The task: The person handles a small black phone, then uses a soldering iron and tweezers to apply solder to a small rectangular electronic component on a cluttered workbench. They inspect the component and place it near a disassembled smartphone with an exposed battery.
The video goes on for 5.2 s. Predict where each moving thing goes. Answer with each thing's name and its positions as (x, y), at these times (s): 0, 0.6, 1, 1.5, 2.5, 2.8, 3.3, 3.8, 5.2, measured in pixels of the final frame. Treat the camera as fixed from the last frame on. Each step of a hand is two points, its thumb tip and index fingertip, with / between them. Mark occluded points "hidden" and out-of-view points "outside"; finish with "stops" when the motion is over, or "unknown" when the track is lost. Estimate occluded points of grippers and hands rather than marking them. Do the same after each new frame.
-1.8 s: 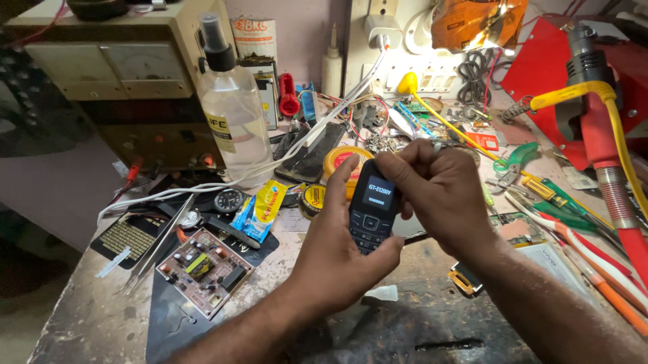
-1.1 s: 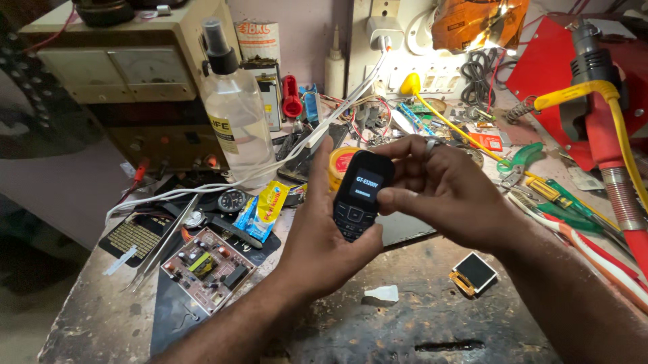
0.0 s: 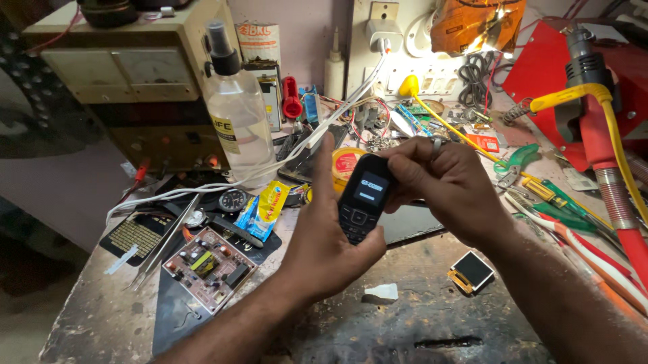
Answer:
small black keypad phone: (364, 199) (293, 187) (83, 317) (110, 297) hidden hidden hidden hidden hidden
small LCD module with orange flex connector: (472, 272) (472, 272) (472, 272) (472, 272) (450, 250) (408, 236) (312, 188) (298, 249) hidden
small white paper scrap: (381, 292) (381, 292) (381, 292) (381, 292) (381, 292) (381, 292) (340, 277) (377, 254) (385, 262)
left hand: (374, 231)/(317, 139) (406, 297)/(418, 279) outside/(360, 353) (316, 275)/(310, 255) (366, 320)/(373, 249) (353, 218)/(335, 229) (315, 191)/(310, 185) (311, 237)/(307, 217) (340, 251)/(339, 250)
right hand: (393, 166)/(378, 160) (339, 159)/(339, 162) (90, 276)/(108, 273) (188, 243)/(200, 227) (455, 273)/(428, 243) (414, 258)/(406, 226) (358, 278)/(359, 259) (387, 263)/(397, 256) (388, 270)/(392, 257)

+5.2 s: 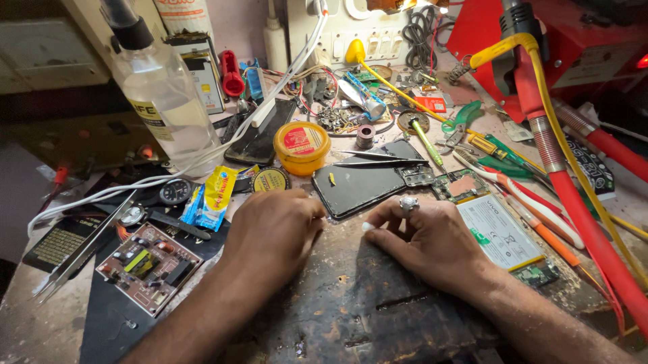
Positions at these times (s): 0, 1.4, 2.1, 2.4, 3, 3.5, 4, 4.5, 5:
small LCD module with orange flex connector: hidden hidden hidden hidden hidden hidden hidden (274, 206) (279, 221)
small white paper scrap: (369, 227) (368, 198) (371, 208) (370, 214) (376, 151) hidden hidden hidden hidden
left hand: (318, 224)/(318, 224) (343, 201)/(343, 171) (349, 209)/(350, 176) (353, 214)/(353, 186) (331, 185)/(317, 147) (302, 168)/(296, 165) (280, 170)/(269, 174) (282, 224)/(262, 199) (285, 248)/(262, 221)
right hand: (370, 236)/(372, 222) (390, 209)/(385, 196) (387, 217)/(384, 201) (385, 223)/(381, 208) (379, 158)/(373, 155) outside outside outside (416, 165)/(413, 164)

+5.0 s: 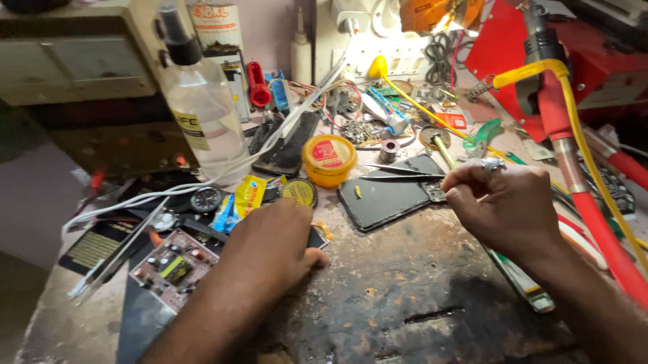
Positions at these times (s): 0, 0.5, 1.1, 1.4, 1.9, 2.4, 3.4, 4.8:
small LCD module with orange flex connector: (317, 237) (378, 261) (375, 254) (375, 256) (375, 259) (379, 271) stops
yellow soldering iron: (514, 75) (518, 73) (596, 62) (553, 82) (517, 99) (549, 94) (542, 97) (431, 145)
small round soldering paste tin: (299, 202) (299, 202) (299, 202) (299, 202) (299, 202) (299, 202) (336, 228) hidden
black tweezers: (402, 174) (402, 174) (402, 174) (402, 174) (402, 174) (402, 174) (402, 174) (400, 194)
left hand: (324, 265)/(300, 236) (382, 259)/(383, 245) (379, 276)/(376, 250) (381, 278)/(381, 262) (380, 276)/(386, 243) (389, 297)/(388, 262) (343, 220)/(321, 183) (374, 212)/(375, 183)
right hand: (452, 186)/(449, 185) (495, 84)/(528, 66) outside/(596, 78) (585, 60)/(571, 74) (529, 75)/(529, 91) (614, 92)/(562, 101) (601, 101)/(556, 96) (418, 210)/(424, 180)

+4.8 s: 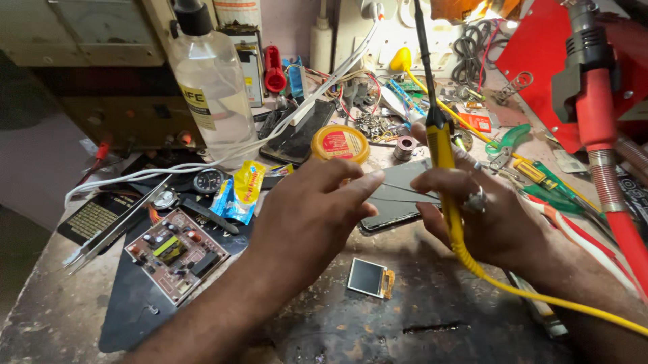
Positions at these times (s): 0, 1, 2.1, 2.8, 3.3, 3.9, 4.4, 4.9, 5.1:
yellow soldering iron: (439, 142) (557, 129) (538, 126) (532, 124) (533, 114) (583, 235) (547, 256) (541, 254) (537, 254)
black tweezers: (402, 194) (310, 174) (305, 186) (308, 187) (308, 180) (358, 230) stops
left hand: (368, 210)/(371, 178) (345, 221)/(344, 203) (328, 225)/(333, 210) (333, 227)/(338, 213) (342, 226)/(343, 214) (390, 282)/(383, 268) (388, 280)/(381, 268) (380, 277)/(374, 263) (387, 278)/(379, 263)
right hand: (419, 213)/(427, 179) (465, 191)/(522, 159) (464, 188)/(502, 149) (463, 183)/(501, 142) (486, 164)/(509, 123) (626, 227)/(614, 221) (595, 241)/(593, 244) (587, 244)/(586, 244) (583, 244)/(583, 244)

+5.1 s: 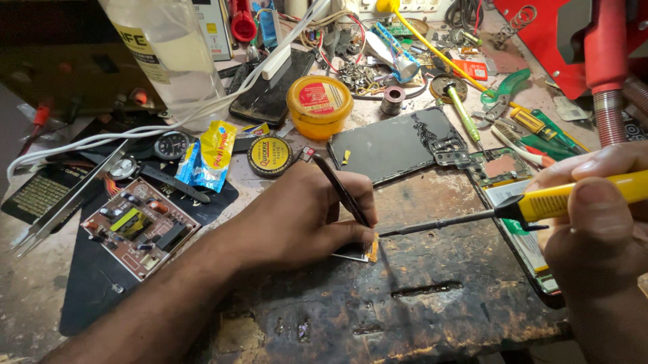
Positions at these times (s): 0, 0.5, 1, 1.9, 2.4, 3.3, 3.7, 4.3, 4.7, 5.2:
small LCD module with orange flex connector: (356, 250) (356, 251) (357, 250) (358, 251) (358, 251) (356, 245) (356, 245) (356, 245) (359, 246) (375, 221)
yellow soldering iron: (537, 204) (532, 207) (555, 207) (532, 210) (535, 207) (608, 177) (602, 179) (599, 183) (582, 207) (569, 168)
black tweezers: (342, 192) (343, 195) (341, 187) (344, 193) (344, 194) (310, 115) (277, 218) (326, 222) (230, 225) (230, 225)
left hand: (374, 239)/(365, 224) (370, 240)/(361, 224) (369, 237)/(362, 222) (370, 242)/(363, 225) (371, 243)/(364, 226) (333, 177)/(316, 181) (239, 240)/(231, 227) (296, 243)/(296, 241) (362, 283)/(364, 232) (381, 244)/(368, 221)
right hand: (590, 190)/(587, 191) (587, 195)/(581, 195) (605, 198)/(591, 198) (591, 199)/(587, 195) (590, 193)/(586, 192) (625, 188)/(600, 190) (613, 188)/(594, 190) (600, 187)/(588, 190) (597, 191)/(587, 194) (608, 156)/(598, 160)

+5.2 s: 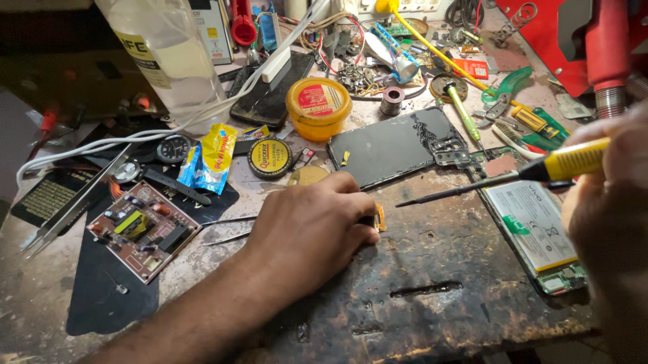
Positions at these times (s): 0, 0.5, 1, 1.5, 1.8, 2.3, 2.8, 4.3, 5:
yellow soldering iron: (565, 164) (524, 136) (509, 143) (509, 144) (508, 144) (508, 145) (509, 148) (512, 155) (523, 156)
left hand: (378, 242)/(365, 220) (370, 232)/(373, 213) (362, 230)/(362, 217) (364, 230)/(365, 219) (357, 230)/(362, 217) (359, 229)/(364, 217) (359, 228)/(362, 216) stops
right hand: (603, 151)/(595, 156) (574, 106)/(567, 116) (553, 115)/(551, 123) (551, 120)/(551, 125) (553, 123)/(550, 125) (551, 121)/(548, 127) (550, 126)/(549, 129) (550, 123)/(538, 140) (554, 125)/(537, 151)

